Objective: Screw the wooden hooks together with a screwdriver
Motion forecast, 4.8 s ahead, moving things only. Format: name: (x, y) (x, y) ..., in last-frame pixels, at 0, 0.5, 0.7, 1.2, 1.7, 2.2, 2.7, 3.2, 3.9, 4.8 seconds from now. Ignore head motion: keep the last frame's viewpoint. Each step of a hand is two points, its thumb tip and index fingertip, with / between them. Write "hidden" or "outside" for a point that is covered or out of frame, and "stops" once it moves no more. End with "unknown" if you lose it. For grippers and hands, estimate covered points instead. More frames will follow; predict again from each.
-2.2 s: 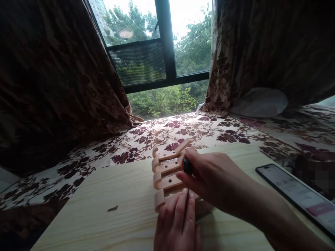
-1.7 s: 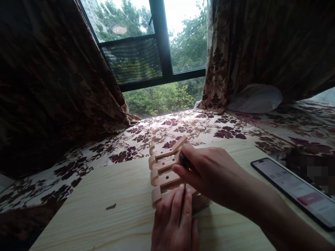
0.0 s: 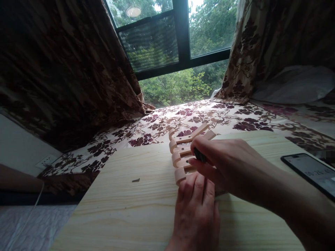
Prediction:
dark-handled screwdriver: (200, 158) (200, 152) (200, 151) (206, 150) (207, 155) (208, 158) (209, 155) (209, 152) stops
right hand: (196, 159)/(203, 159) (192, 155)/(205, 159) (191, 154)/(203, 156) (199, 151)/(206, 155) (201, 155)/(209, 159) (202, 159)/(211, 165) (202, 155)/(209, 160) (203, 152)/(210, 155) (203, 152)/(212, 153) (202, 152)/(211, 152)

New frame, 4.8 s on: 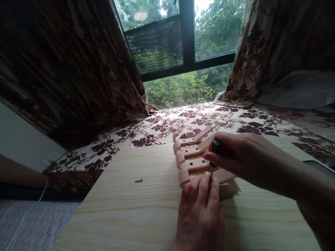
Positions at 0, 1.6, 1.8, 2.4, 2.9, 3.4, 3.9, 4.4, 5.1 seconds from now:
dark-handled screwdriver: (215, 153) hidden (214, 158) (216, 158) (213, 159) (213, 161) (214, 163) (214, 160) (213, 157)
left hand: (218, 204)/(218, 181) (217, 199)/(215, 180) (217, 201)/(215, 180) (211, 199)/(216, 179) (212, 200)/(216, 178) (216, 202)/(218, 179) (216, 204)/(218, 180) (215, 203)/(218, 179) (212, 201)/(217, 181)

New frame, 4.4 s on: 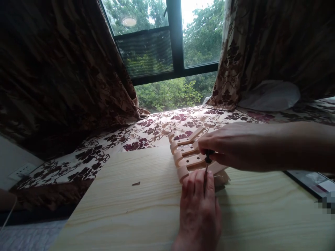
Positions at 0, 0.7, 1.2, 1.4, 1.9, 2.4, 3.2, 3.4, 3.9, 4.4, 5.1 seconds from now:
dark-handled screwdriver: (208, 155) (207, 152) (209, 154) (210, 153) (210, 154) (210, 154) (209, 151) (209, 149) (208, 149) (208, 148) hidden
right hand: (217, 155)/(211, 158) (208, 151)/(213, 153) (211, 152)/(218, 157) (211, 152)/(213, 153) (212, 152)/(219, 159) (213, 154)/(217, 159) (202, 152)/(201, 155) (202, 146)/(207, 151) stops

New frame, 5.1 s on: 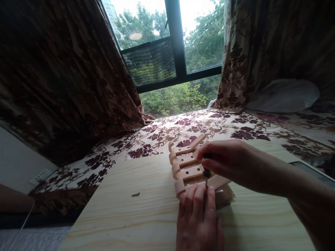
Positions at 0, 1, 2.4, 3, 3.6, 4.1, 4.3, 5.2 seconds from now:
dark-handled screwdriver: hidden (208, 166) (210, 163) (202, 162) (203, 164) (203, 164) (202, 165) (201, 165)

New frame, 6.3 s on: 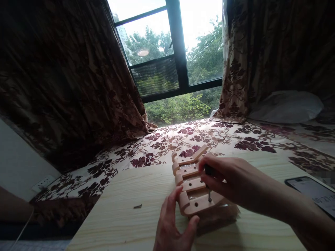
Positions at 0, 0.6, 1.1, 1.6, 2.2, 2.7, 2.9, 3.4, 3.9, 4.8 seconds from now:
right hand: (202, 175)/(205, 178) (203, 173)/(210, 178) (202, 173)/(212, 179) (203, 170)/(210, 173) (200, 169)/(209, 173) (201, 168)/(209, 170) (203, 178)/(209, 181) (204, 175)/(210, 179) (203, 175)/(210, 179) (204, 173)/(209, 176)

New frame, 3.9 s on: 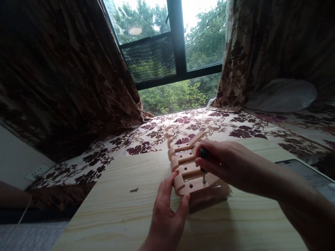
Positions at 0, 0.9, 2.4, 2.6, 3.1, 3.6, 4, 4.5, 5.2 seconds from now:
right hand: (198, 159)/(204, 163) (199, 157)/(203, 160) (198, 157)/(203, 161) (200, 157)/(206, 162) (200, 155)/(207, 161) (198, 156)/(207, 162) (199, 158)/(204, 162) (201, 157)/(203, 161) (197, 150)/(206, 156)

